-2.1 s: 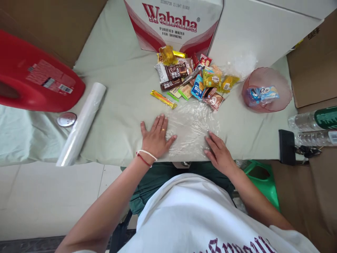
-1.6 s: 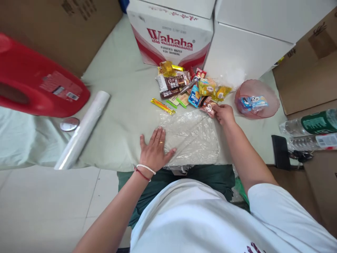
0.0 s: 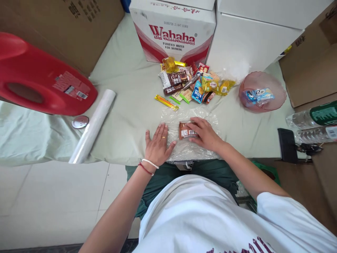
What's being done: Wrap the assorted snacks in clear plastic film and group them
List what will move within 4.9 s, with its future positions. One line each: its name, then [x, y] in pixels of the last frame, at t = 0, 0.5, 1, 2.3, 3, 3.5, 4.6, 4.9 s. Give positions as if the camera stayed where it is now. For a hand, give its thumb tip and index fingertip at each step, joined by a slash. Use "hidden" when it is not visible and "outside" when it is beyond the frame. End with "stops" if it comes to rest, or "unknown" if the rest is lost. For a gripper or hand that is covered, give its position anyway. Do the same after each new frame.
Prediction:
clear plastic film sheet: [191, 134] [192, 133] [192, 126] [191, 129] [194, 129] [181, 129] [237, 96] [252, 87]
reddish-brown snack packet: [189, 130] [191, 130] [191, 130] [188, 129] [189, 129] [181, 129] [237, 96] [252, 87]
left hand: [174, 141]/[168, 125] [168, 152]/[174, 148] [153, 119]/[150, 114] [175, 115]/[171, 115] [194, 140]/[196, 130] [189, 144]/[192, 135] [158, 143]/[161, 137] [159, 142]/[162, 138]
right hand: [192, 137]/[187, 124] [213, 153]/[208, 151] [207, 118]/[205, 111] [194, 136]/[182, 134] [204, 137]/[200, 132] [185, 124]/[182, 124] unknown

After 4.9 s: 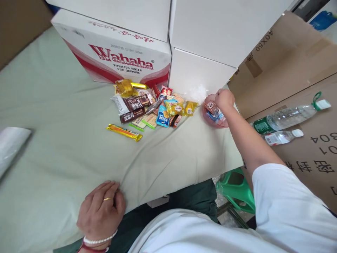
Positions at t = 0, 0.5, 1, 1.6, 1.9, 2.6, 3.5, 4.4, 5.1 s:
clear plastic film sheet: hidden [196, 92] [175, 153] [164, 174] [161, 171] [169, 174] [160, 173] [152, 172] [150, 161]
left hand: [117, 190]/[121, 184] [116, 191]/[121, 189] [143, 177]/[152, 168] [159, 175]/[158, 172] [153, 172]/[147, 172] [161, 169]/[163, 165] [137, 168]/[142, 169] [122, 154]/[118, 159] [107, 155]/[117, 160]
right hand: [215, 97]/[216, 98] [203, 94]/[206, 96] [185, 160]/[188, 158] [173, 181]/[170, 166] [171, 165]/[172, 162] [176, 170]/[173, 159] [181, 172]/[175, 174] [179, 196]/[170, 203] [166, 162]/[167, 163]

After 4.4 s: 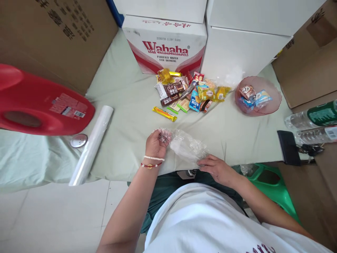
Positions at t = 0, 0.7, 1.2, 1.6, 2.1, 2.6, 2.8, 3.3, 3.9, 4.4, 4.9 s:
clear plastic film sheet: [184, 145] [184, 135] [182, 137] [181, 139] [181, 144] [189, 146] [188, 144] [187, 143] [183, 142] [181, 142] [185, 144]
white snack packet: [162, 91] [162, 91] [162, 91] [162, 91] [162, 91] [162, 91] [162, 91] [162, 91] [162, 91] [156, 85] [149, 103]
dark brown cocoa packet: [174, 89] [174, 89] [174, 89] [174, 89] [174, 89] [174, 89] [174, 89] [174, 89] [174, 89] [173, 95] [171, 103]
left hand: [163, 127]/[161, 132] [155, 125]/[161, 131] [167, 131]/[163, 132] [159, 132]/[161, 139] [156, 143]/[156, 139] [170, 149]/[172, 139] [176, 154]/[172, 139] [176, 155]/[169, 137] [168, 157]/[165, 138] stops
right hand: [206, 170]/[198, 173] [198, 137]/[198, 139] [188, 136]/[191, 140] [198, 133]/[200, 136] [200, 136]/[200, 138] [207, 135]/[206, 137] [199, 135]/[201, 131] [215, 127]/[212, 124] [185, 101]/[187, 104] [158, 83]/[159, 83] [164, 92]/[164, 91]

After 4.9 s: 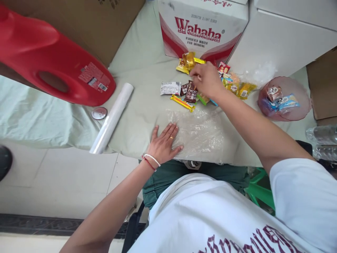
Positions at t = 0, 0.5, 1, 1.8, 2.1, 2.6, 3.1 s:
clear plastic film sheet: [199, 136] [195, 134] [192, 135] [197, 137] [195, 138] [193, 138] [194, 141]
white snack packet: [171, 89] [167, 82] [211, 144] [229, 156] [191, 137] [189, 142] [229, 131]
left hand: [182, 146]/[179, 127] [181, 145]/[179, 127] [178, 143]/[178, 128] [176, 139]/[174, 123] [175, 138]/[173, 123] [171, 138]/[162, 124] [166, 128]/[167, 127]
right hand: [188, 79]/[188, 78] [168, 95]/[167, 77] [211, 150]/[205, 137] [232, 166]/[217, 153] [191, 144]/[187, 130] [189, 150]/[185, 135] [226, 136]/[229, 123]

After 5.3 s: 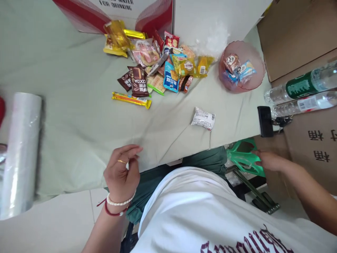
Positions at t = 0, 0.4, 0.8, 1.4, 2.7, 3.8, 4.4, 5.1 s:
clear plastic film sheet: hidden hidden [199, 27] [188, 133] [162, 143] [156, 145] [170, 141] [175, 141]
left hand: [137, 159]/[143, 153] [129, 163]/[135, 165] [130, 160]/[137, 163] [167, 137]/[173, 137] [135, 154]/[130, 150] [130, 155]/[124, 156] [144, 150]/[143, 151] [160, 133]/[160, 145]
right hand: [254, 163]/[254, 158] [237, 59]/[239, 62] [197, 18]/[202, 24] [185, 119]/[183, 118] [198, 123]/[200, 121] [183, 128]/[183, 126] [167, 149]/[159, 143] [172, 147]/[161, 150]

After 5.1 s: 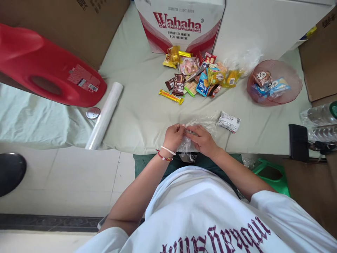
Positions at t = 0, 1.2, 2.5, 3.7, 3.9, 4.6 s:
white snack packet: [229, 122] [229, 122] [229, 122] [229, 122] [237, 123] [258, 128]
clear plastic film sheet: [195, 132] [181, 128] [174, 126] [189, 130] [189, 130] [186, 125]
left hand: [184, 123]/[182, 133] [159, 116]/[166, 123] [135, 111]/[138, 115] [169, 124]/[165, 112] stops
right hand: [191, 136]/[181, 136] [189, 127]/[192, 127] [196, 114]/[197, 109] [228, 119]/[226, 118] [235, 128]/[233, 115] [256, 126]/[274, 116]

